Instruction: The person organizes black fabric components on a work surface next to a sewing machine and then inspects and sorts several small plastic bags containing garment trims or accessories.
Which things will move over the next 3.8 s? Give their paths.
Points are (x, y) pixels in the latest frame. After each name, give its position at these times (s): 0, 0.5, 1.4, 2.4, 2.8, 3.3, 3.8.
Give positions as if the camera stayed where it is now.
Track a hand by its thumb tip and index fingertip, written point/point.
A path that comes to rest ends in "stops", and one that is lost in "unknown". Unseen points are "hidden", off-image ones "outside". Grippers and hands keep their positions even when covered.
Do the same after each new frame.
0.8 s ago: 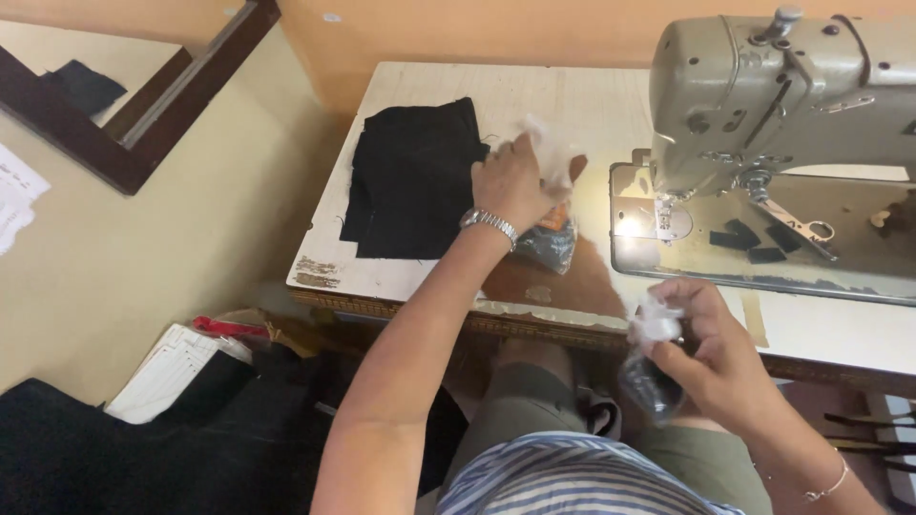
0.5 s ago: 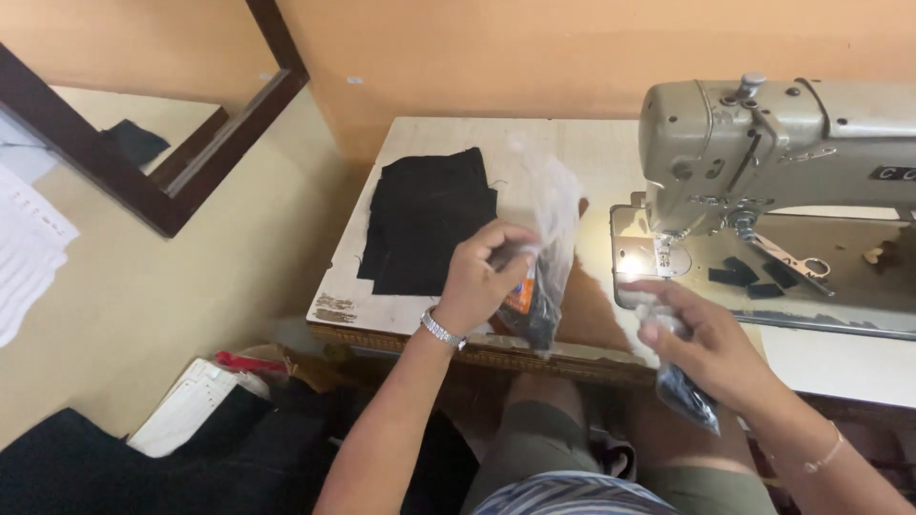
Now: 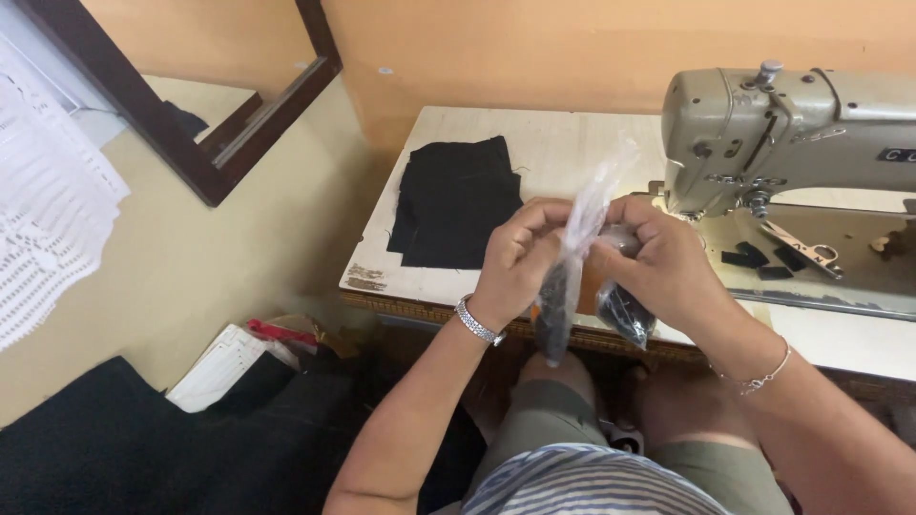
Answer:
clear plastic bag of trims with orange label: (567, 272) (581, 289) (590, 389) (605, 283) (563, 338) (619, 267) (600, 272)
small knotted plastic bag of dark trims: (624, 298) (646, 309) (709, 347) (632, 267) hidden hidden hidden
left hand: (572, 225)/(585, 217) (563, 219)/(548, 263) (609, 419)/(575, 397) (614, 289)/(590, 286) (626, 269)/(594, 250) (632, 313)/(553, 145) (600, 289)/(593, 272)
right hand: (586, 249)/(590, 236) (615, 242)/(611, 232) (645, 303)/(645, 294) (670, 258)/(630, 237) (634, 312)/(640, 258) (656, 252)/(644, 256) (649, 268)/(671, 190)

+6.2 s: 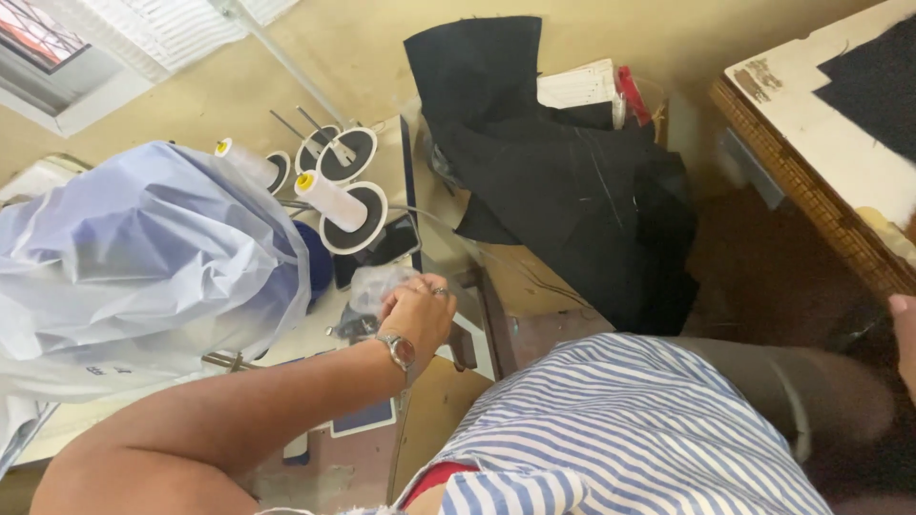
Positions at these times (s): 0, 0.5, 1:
clear plastic bag of trims with orange label: (372, 298) (317, 293) hidden
left hand: (432, 318)/(434, 295) (411, 290)/(414, 273) (596, 292)/(601, 255)

